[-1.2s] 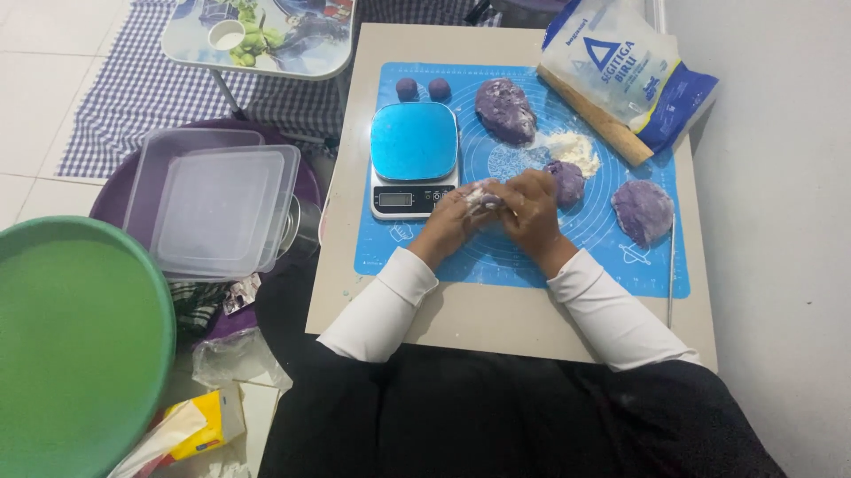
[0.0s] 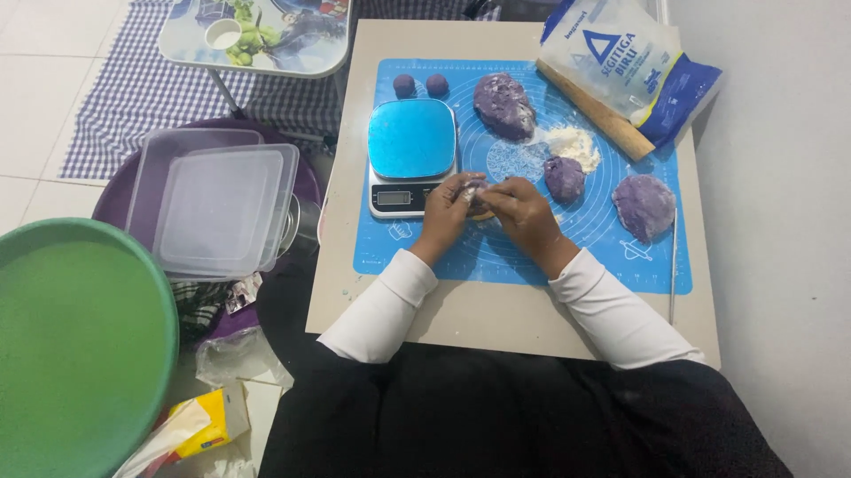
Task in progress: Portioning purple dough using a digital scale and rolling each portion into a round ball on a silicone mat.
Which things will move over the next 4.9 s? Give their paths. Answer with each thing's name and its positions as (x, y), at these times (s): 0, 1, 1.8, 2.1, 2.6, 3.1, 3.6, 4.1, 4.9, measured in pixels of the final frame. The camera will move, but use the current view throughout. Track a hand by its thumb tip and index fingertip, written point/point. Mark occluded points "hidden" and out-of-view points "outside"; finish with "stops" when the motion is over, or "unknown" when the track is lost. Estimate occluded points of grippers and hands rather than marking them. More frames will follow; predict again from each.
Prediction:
purple dough portion: (476, 198) (488, 196) (491, 196) (494, 196) (473, 192) (484, 192) (485, 192) (476, 186) (486, 199)
left hand: (471, 187)/(483, 178) (480, 194)/(493, 165) (487, 201)/(494, 165) (489, 197)/(475, 153) (472, 191)/(479, 176) (486, 196)/(487, 167) (473, 199)/(490, 170) (464, 188)/(482, 166) (477, 194)/(491, 166)
right hand: (485, 199)/(477, 191) (490, 197)/(488, 179) (485, 196)/(484, 173) (506, 179)/(497, 183) (472, 203)/(471, 181) (489, 190)/(484, 183) (491, 194)/(494, 177) (490, 196)/(489, 190) (476, 214)/(482, 176)

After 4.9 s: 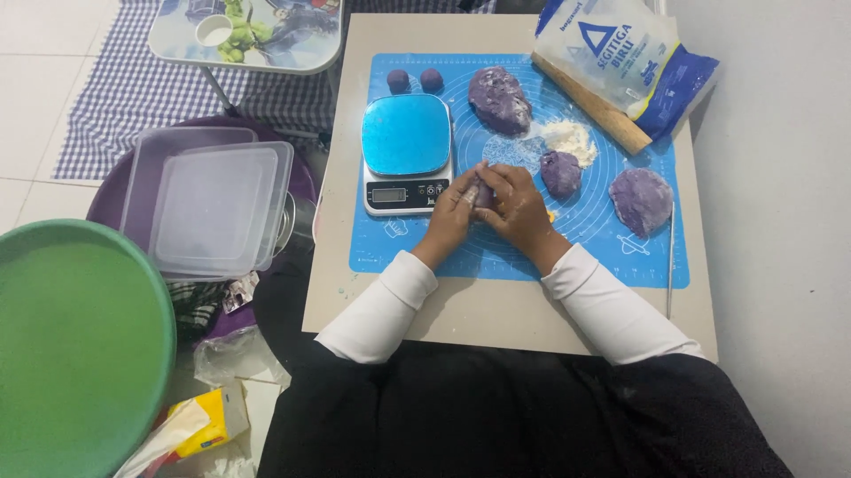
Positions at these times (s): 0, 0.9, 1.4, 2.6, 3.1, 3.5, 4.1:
purple dough portion: (481, 194) (472, 199) (489, 201) (467, 195) (468, 199) (488, 227) hidden
left hand: (472, 189)/(486, 160) (467, 194)/(483, 168) (491, 198)/(499, 184) (460, 191)/(479, 185) (464, 178)/(476, 189) (497, 223)/(502, 222) (459, 174)/(484, 153)
right hand: (472, 209)/(478, 170) (466, 206)/(462, 177) (512, 198)/(482, 181) (521, 188)/(502, 209) (510, 241)/(507, 218) (478, 260)/(466, 178) (461, 193)/(456, 141)

